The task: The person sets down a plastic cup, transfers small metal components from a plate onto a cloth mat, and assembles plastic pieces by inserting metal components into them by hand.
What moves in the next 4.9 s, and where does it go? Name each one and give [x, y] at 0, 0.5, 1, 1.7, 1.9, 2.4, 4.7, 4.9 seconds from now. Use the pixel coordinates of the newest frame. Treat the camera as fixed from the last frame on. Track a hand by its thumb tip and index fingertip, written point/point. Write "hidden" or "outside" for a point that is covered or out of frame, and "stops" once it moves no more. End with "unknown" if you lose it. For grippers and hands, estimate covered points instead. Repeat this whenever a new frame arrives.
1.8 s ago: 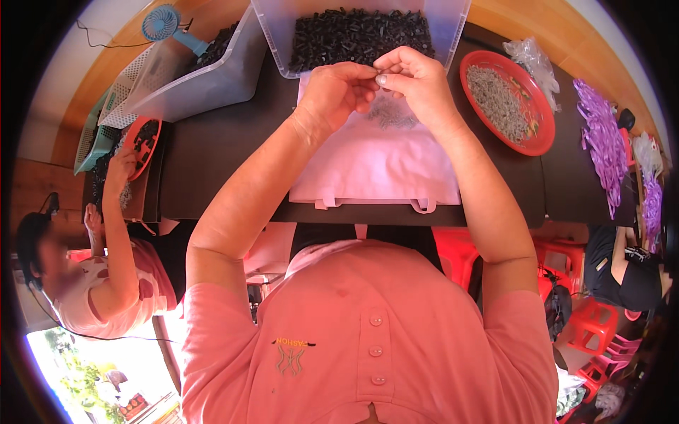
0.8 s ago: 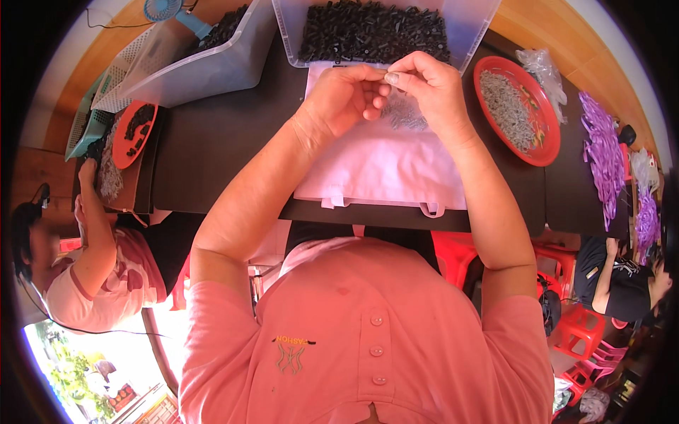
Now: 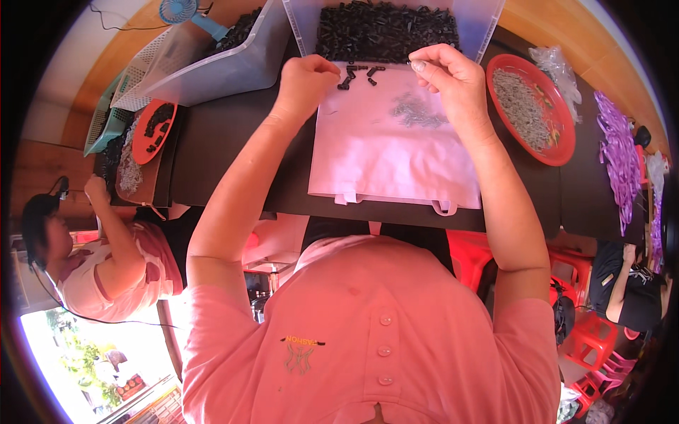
small black plastic piece: [350, 75] [355, 74] [356, 72] [390, 82] [394, 84] [390, 83] [382, 75] [375, 73]
small metal spring: [410, 63] [410, 64] [409, 67] [393, 76] [395, 77] [390, 79] hidden hidden
left hand: [334, 75]/[335, 71] [346, 77]/[350, 67] [353, 75]/[352, 69] [388, 86]/[389, 83] [390, 89]/[392, 86] [383, 81]/[387, 81] [381, 80]/[383, 81] [377, 81]/[379, 82]
right hand: [415, 64]/[413, 59] [416, 65]/[414, 61] [415, 68]/[413, 65] [402, 77]/[400, 76] [402, 77]/[399, 75] [394, 83]/[392, 74] [388, 74]/[384, 69] [388, 78]/[386, 74]

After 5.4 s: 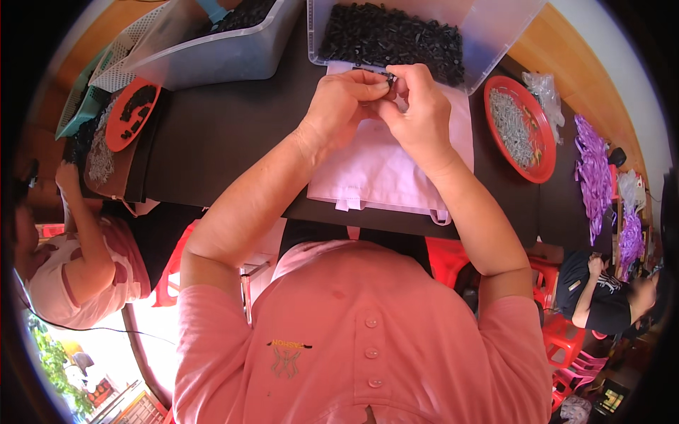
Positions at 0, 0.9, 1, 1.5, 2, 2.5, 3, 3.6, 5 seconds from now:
small black plastic piece: hidden hidden [367, 71] [369, 73] [372, 75] [374, 77] [390, 86] [392, 88] [361, 70]
left hand: [383, 83]/[390, 84] [362, 50]/[366, 59] [303, 1]/[309, 6] [369, 71]/[364, 67] [376, 78]/[375, 80] [367, 73]/[375, 75] [380, 84]/[389, 85] [386, 92]/[391, 90] [365, 75]/[365, 73]
right hand: [387, 98]/[392, 77] [388, 93]/[406, 63] [414, 76]/[432, 54] [422, 78]/[419, 72] [416, 95]/[413, 93] [418, 93]/[412, 88] [401, 82]/[399, 80] [400, 89]/[396, 82] [403, 81]/[394, 78]

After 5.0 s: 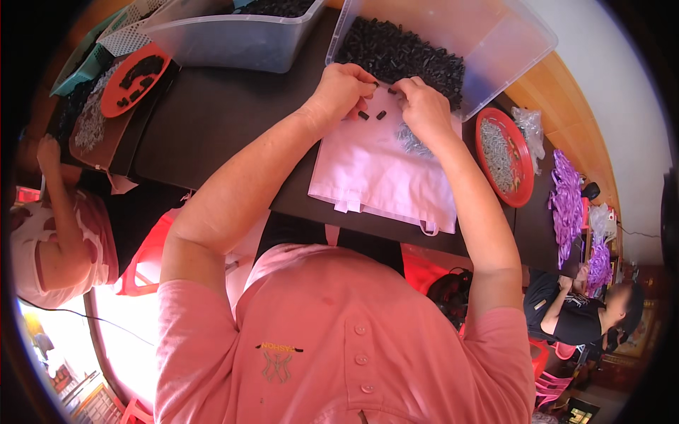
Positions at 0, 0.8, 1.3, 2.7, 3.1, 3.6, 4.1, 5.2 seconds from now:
small black plastic piece: [376, 84] [378, 85] [393, 91] [399, 96] stops
left hand: [375, 88]/[374, 87] [374, 86]/[375, 85] [386, 91]/[389, 93] [392, 97]/[394, 98] stops
right hand: [406, 100]/[398, 96] [397, 96]/[395, 91] [400, 94]/[396, 83] [406, 91]/[404, 83] [402, 94]/[400, 86] [403, 97]/[401, 91] [404, 101]/[403, 97] [401, 96]/[400, 89]

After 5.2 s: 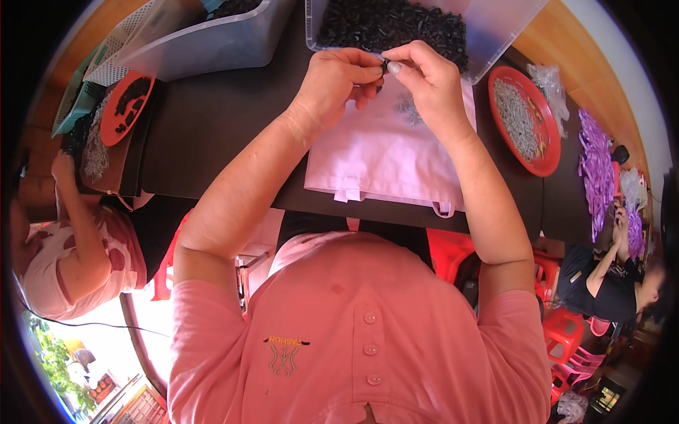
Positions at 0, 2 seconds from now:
left hand: [378, 68]/[382, 70] outside
right hand: [393, 66]/[391, 58] [407, 58]/[423, 42]

